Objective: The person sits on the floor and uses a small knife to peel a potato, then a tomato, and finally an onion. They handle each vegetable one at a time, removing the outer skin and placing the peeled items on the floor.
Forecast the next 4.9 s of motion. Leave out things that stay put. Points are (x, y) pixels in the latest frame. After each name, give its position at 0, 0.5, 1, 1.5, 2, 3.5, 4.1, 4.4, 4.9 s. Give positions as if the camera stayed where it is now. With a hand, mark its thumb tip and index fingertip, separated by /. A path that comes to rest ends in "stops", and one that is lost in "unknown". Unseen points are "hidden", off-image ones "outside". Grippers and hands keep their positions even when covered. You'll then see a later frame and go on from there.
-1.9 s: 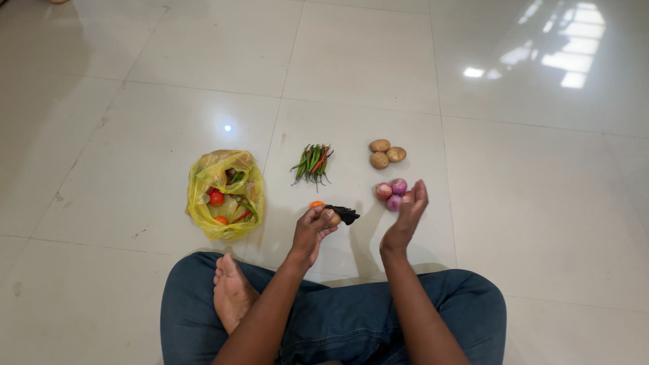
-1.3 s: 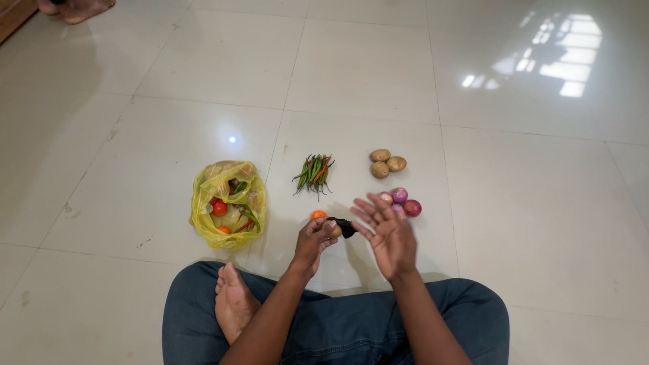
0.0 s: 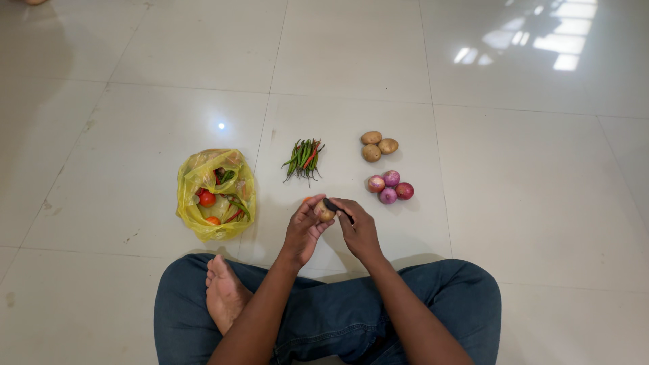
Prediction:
left hand: (317, 208)/(323, 198) (323, 213)/(320, 197) (331, 220)/(324, 197) (328, 216)/(321, 199) (323, 214)/(318, 200) (324, 218)/(320, 204) (329, 222)/(325, 204) (330, 224)/(322, 202) (313, 207)/(312, 197)

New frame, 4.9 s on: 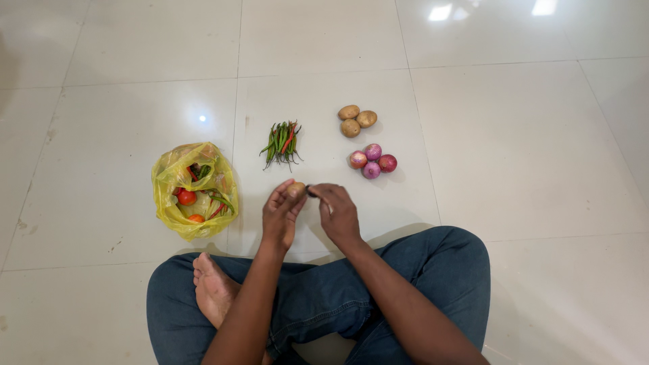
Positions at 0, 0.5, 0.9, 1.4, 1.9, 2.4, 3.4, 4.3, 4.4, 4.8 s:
small brown potato: (296, 191) (311, 197) (303, 195) (297, 191) (297, 193) (304, 195) (301, 194) (300, 192) (298, 192) (305, 195)
left hand: (294, 193)/(293, 182) (312, 207)/(304, 185) (309, 204)/(300, 187) (305, 202)/(295, 183) (306, 202)/(293, 186) (310, 207)/(296, 185) (302, 200)/(299, 180) (302, 199)/(296, 180) (303, 198)/(296, 180) (310, 206)/(301, 183)
right hand: (324, 200)/(312, 188) (325, 199)/(310, 181) (316, 209)/(302, 192) (319, 206)/(305, 187) (318, 212)/(301, 191) (324, 203)/(309, 181) stops

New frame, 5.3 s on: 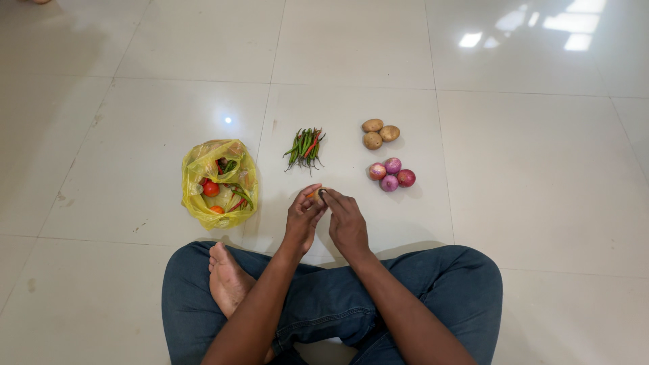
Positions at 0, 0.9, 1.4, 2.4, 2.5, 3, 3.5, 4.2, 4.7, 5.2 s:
small brown potato: (315, 196) (323, 204) (318, 196) (314, 198) (296, 196) (304, 155) (286, 126) (352, 133) stops
small black cloth: (322, 193) (326, 196) (326, 193) (325, 197) (312, 206) (273, 240) hidden hidden (324, 238) (307, 235)
red tomato: (211, 189) (211, 189) (211, 189) (211, 189) (211, 189) (211, 189) (211, 189) (211, 189) (202, 167) (186, 169)
left hand: (323, 202)/(318, 186) (329, 211)/(324, 192) (317, 200)/(314, 191) (313, 209)/(307, 189) (295, 205)/(286, 185) (312, 160)/(300, 146) (287, 137)/(271, 113) (217, 194)/(213, 185) (215, 188)/(212, 161) (213, 187)/(203, 180)
right hand: (335, 212)/(325, 193) (335, 210)/(326, 194) (336, 210)/(330, 190) (332, 205)/(324, 190) (321, 215)/(310, 199) (282, 247)/(277, 244) (255, 259)/(251, 257) (319, 274)/(318, 268) (322, 242)/(327, 238) (306, 240)/(310, 236)

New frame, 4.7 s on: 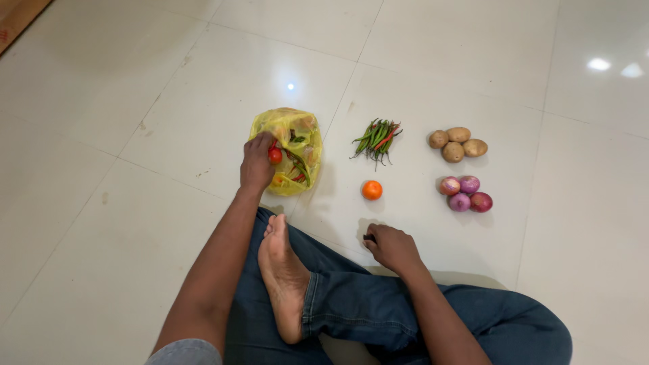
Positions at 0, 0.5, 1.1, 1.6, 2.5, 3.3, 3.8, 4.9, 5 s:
small black cloth: (368, 238) (351, 231) (385, 220) (400, 201) (388, 203) (376, 202) stops
red tomato: (274, 155) (256, 154) (257, 196) (388, 256) (392, 218) (386, 216) (386, 218) (403, 224) (400, 222)
left hand: (266, 161)/(268, 133) (263, 159)/(256, 151) (264, 163)/(255, 158) (366, 220)/(369, 203) (374, 213)/(370, 191) stops
right hand: (366, 243)/(371, 239) (349, 237)/(353, 234) (381, 214)/(383, 213) (403, 203)/(402, 190) (393, 207)/(387, 191) (384, 218)/(376, 200) (385, 218)/(377, 196) stops

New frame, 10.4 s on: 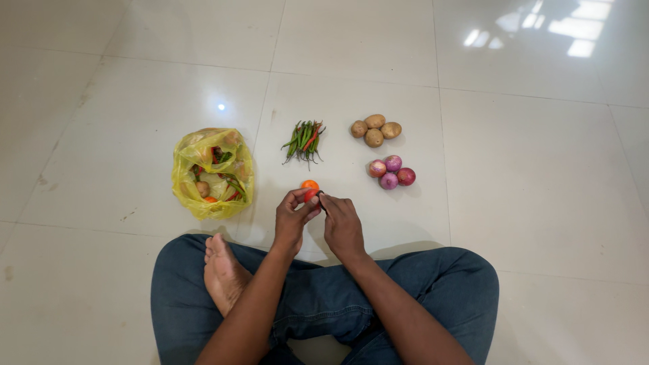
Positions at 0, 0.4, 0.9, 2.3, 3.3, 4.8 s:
left hand: (315, 199)/(312, 189) (322, 205)/(317, 188) (321, 207)/(316, 185) (326, 211)/(317, 189) (309, 195)/(310, 192) (322, 207)/(321, 189)

